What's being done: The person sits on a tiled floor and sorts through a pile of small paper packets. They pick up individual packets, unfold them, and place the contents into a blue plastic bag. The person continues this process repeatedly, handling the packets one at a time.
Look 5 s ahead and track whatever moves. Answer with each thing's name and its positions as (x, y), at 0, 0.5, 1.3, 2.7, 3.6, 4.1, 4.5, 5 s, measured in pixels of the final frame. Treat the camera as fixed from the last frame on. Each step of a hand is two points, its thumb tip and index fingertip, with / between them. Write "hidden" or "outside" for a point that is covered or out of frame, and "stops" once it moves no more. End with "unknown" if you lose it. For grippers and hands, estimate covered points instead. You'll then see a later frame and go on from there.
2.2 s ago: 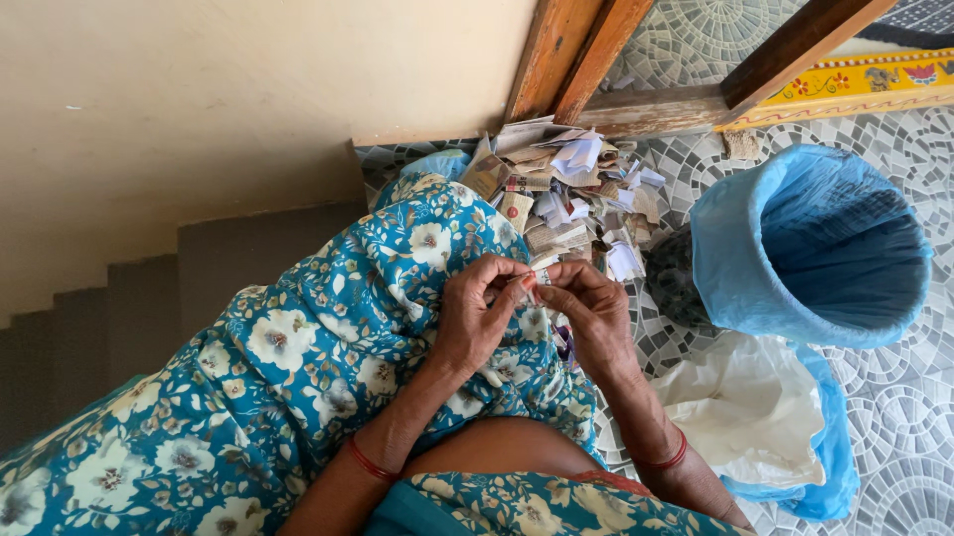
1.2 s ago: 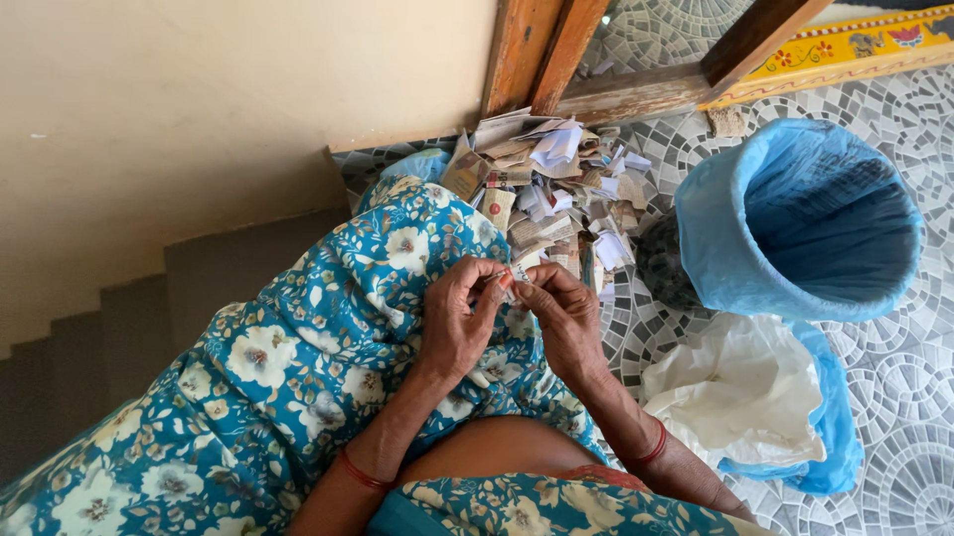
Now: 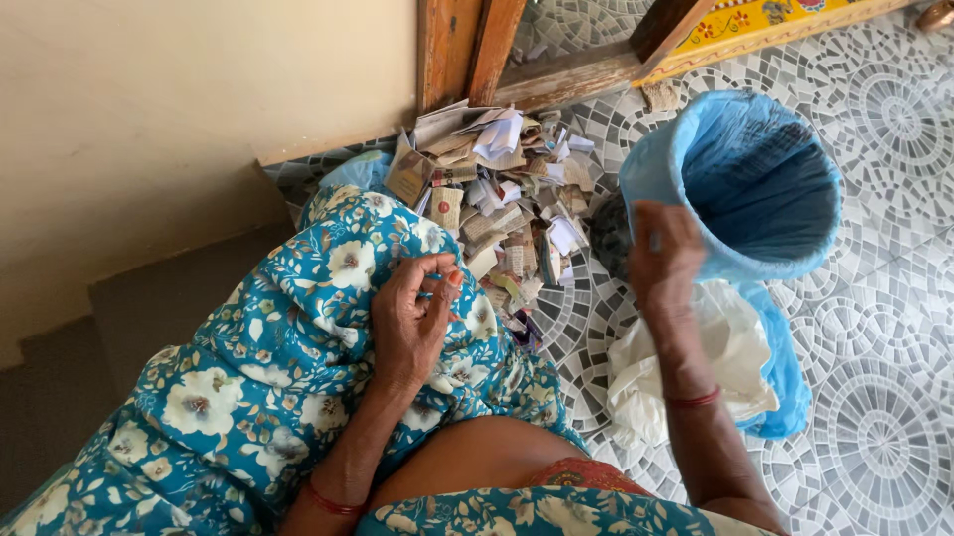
folded white paper packet: (563, 235) (561, 233) (510, 251) (481, 233) (471, 256) (481, 265) (483, 270) (469, 279)
left hand: (454, 275)/(453, 258) (451, 275)/(452, 259) (500, 272)/(496, 243) (484, 254)/(486, 250) (449, 262)/(466, 254) (445, 263)/(466, 262) (452, 267)/(472, 260) (466, 273)/(461, 268)
right hand: (644, 213)/(641, 210) (576, 229)/(579, 227) (533, 249)/(527, 238) (487, 276)/(485, 258) (498, 276)/(486, 263) (508, 268)/(525, 238) (493, 267)/(504, 243) (494, 271)/(479, 259)

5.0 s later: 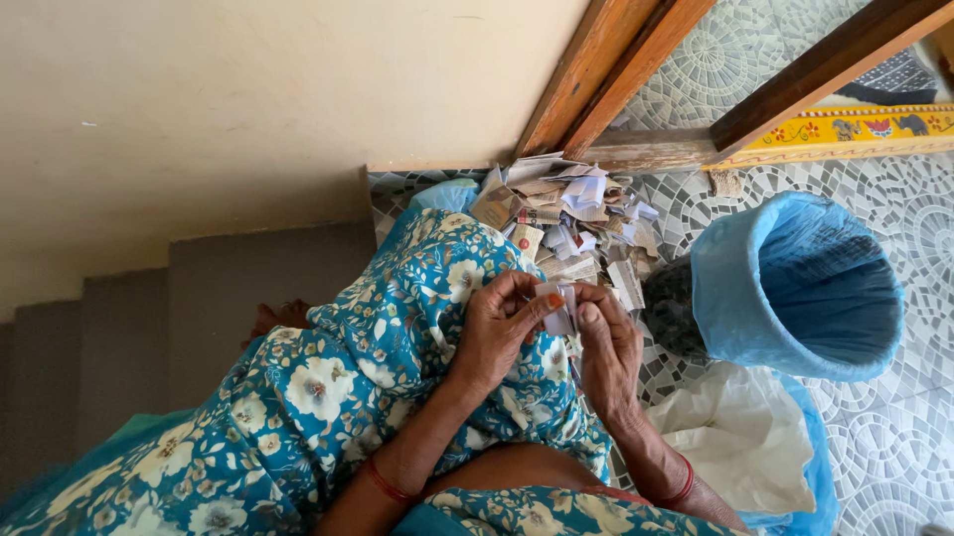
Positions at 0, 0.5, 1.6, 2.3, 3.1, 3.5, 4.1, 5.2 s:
folded white paper packet: (559, 308) (565, 298) (557, 305) (554, 296) (562, 296) (560, 294) (794, 253) hidden
long folded newspaper packet: (626, 284) (626, 284) (626, 284) (626, 284) (626, 284) (626, 284) (626, 284) (649, 253)
left hand: (556, 302)/(546, 297) (546, 299)/(550, 286) (545, 300)/(545, 292) (537, 296)/(539, 288) (544, 299)/(542, 296) stops
right hand: (581, 306)/(566, 292) (571, 304)/(568, 290) (569, 307)/(564, 292) (567, 305)/(561, 290) (570, 299)/(565, 289) (566, 292)/(559, 281) (807, 247)/(812, 248) (652, 274)/(646, 280)

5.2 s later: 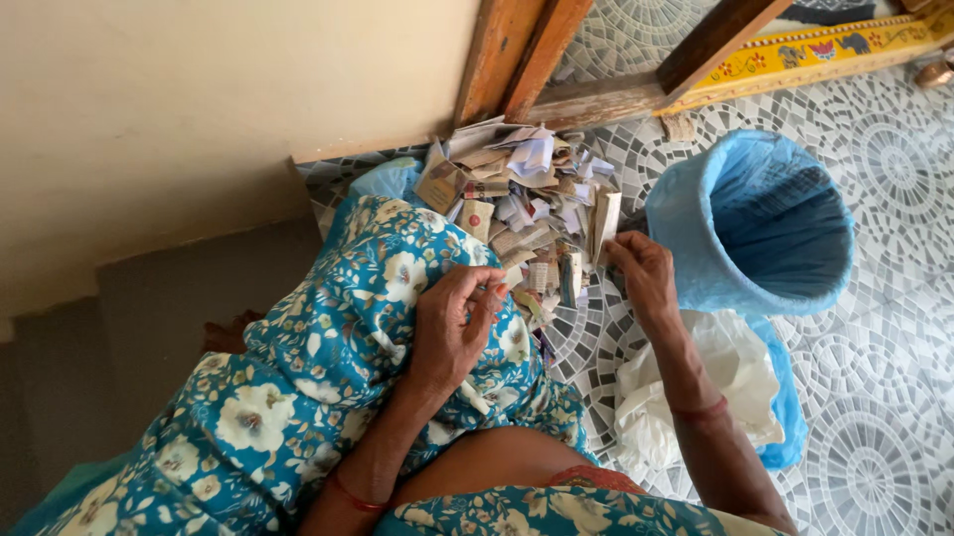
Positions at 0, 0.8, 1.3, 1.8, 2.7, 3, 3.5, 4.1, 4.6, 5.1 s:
long folded newspaper packet: (605, 225) (519, 292) (531, 315) (530, 301) (519, 310) (517, 304) (515, 295) (508, 300) (505, 294) (501, 289)
left hand: (499, 286)/(502, 275) (502, 293)/(502, 281) (528, 316)/(514, 289) (510, 309)/(507, 295) (496, 298)/(505, 291) (494, 305)/(507, 295) (505, 301)/(502, 296) (489, 293)/(495, 290) (494, 296)/(493, 292) (490, 291)/(490, 282)
right hand: (611, 246)/(606, 252) (551, 288)/(531, 284) (551, 279)/(555, 269) (534, 290)/(543, 266) (528, 302)/(524, 288) (542, 279)/(518, 268) (527, 297)/(531, 265) (520, 295)/(517, 279) (516, 298)/(513, 281) (506, 299)/(505, 284)

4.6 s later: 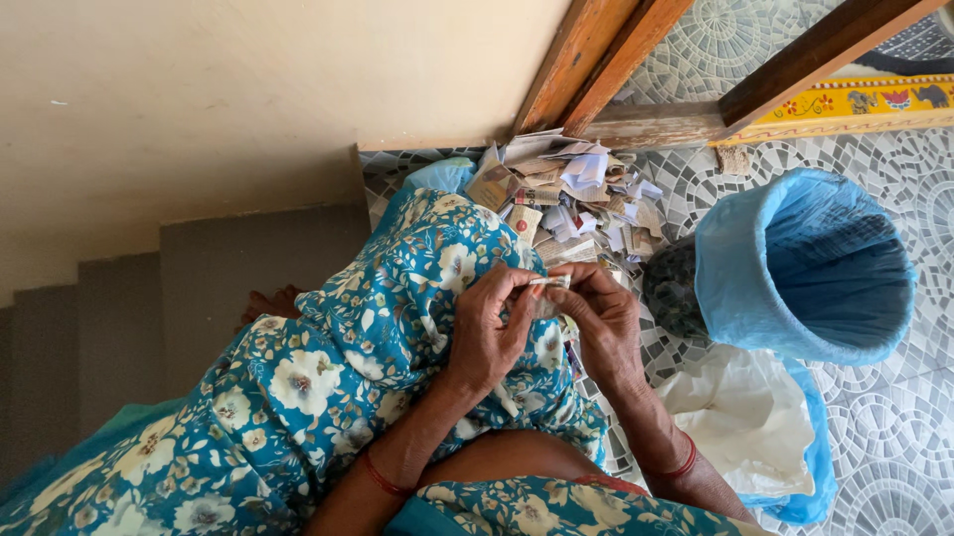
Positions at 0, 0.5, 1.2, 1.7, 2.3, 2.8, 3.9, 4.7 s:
blue-striped newspaper packet: hidden hidden hidden hidden hidden hidden (615, 281) (548, 286)
right hand: (557, 296)/(556, 279) (547, 295)/(547, 281) (552, 288)/(548, 282) (557, 286)/(550, 269) (557, 283)/(553, 285) (564, 283)/(559, 273) (622, 287)/(627, 285) (559, 301)/(568, 280)

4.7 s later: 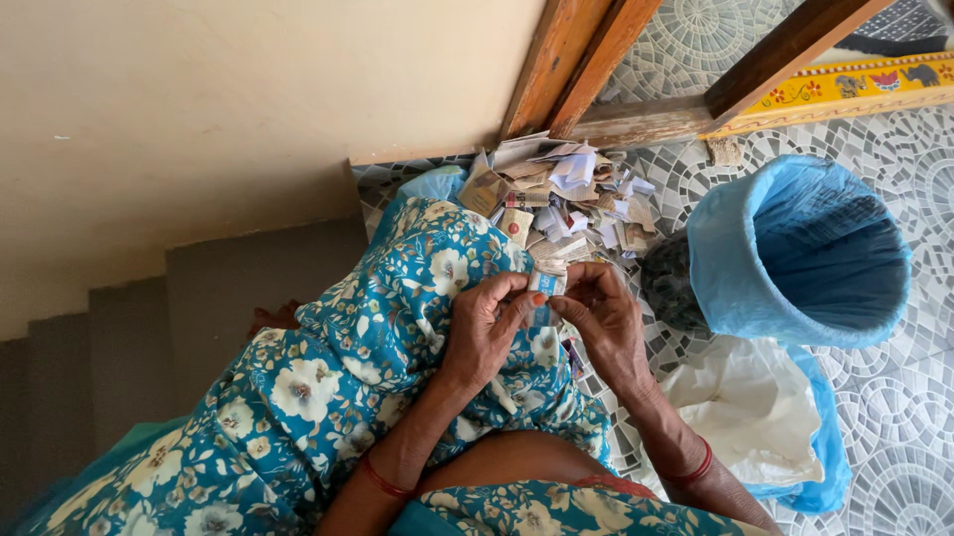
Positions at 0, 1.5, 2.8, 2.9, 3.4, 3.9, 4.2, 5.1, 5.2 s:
blue-striped newspaper packet: (546, 287) (556, 288) (550, 285) (549, 283) (548, 289) (542, 294) (542, 294) (551, 288) (586, 271)
right hand: (557, 301)/(565, 281) (564, 300)/(575, 275) (552, 296)/(548, 286) (551, 295)/(549, 284) (548, 297)/(549, 294) (557, 290)/(558, 292) (551, 294)/(554, 298) (551, 296)/(556, 303) (594, 279)/(589, 278)

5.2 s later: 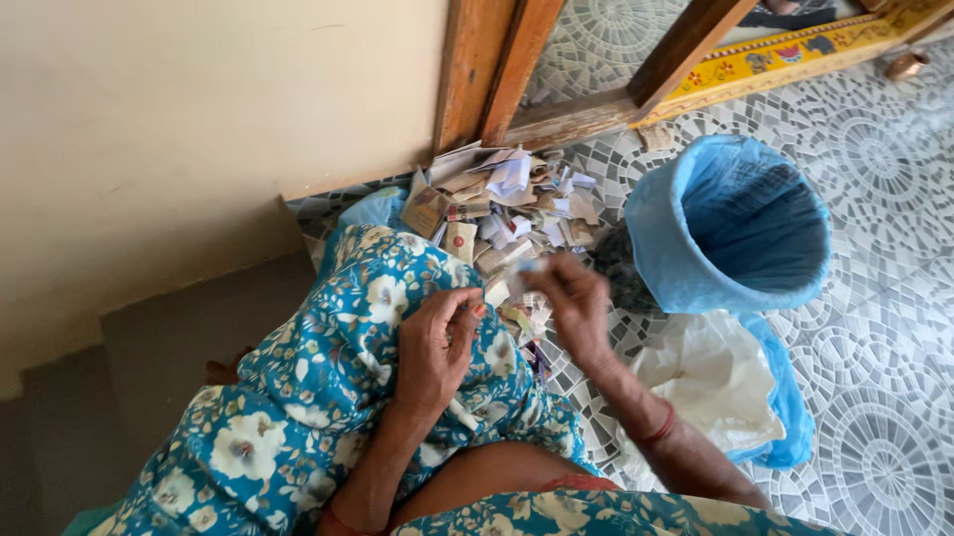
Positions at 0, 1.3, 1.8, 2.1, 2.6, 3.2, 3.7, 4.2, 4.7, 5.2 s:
small white paper slip: (553, 232) (540, 225) (536, 233) (514, 273) (484, 291) (477, 300) (479, 300) (690, 213) hidden hidden
beige printed newspaper packet: (504, 256) (504, 256) (504, 256) (504, 256) (504, 256) (504, 256) (504, 256) (504, 256) (504, 256) (521, 233)
right hand: (535, 277)/(530, 276) (518, 232)/(522, 208) (529, 238)/(538, 224) (517, 281)/(523, 267) (492, 297)/(491, 300) (488, 308)/(476, 313) (487, 311)/(485, 313) (700, 214)/(713, 195) (545, 254)/(546, 244) (557, 245)/(558, 247)

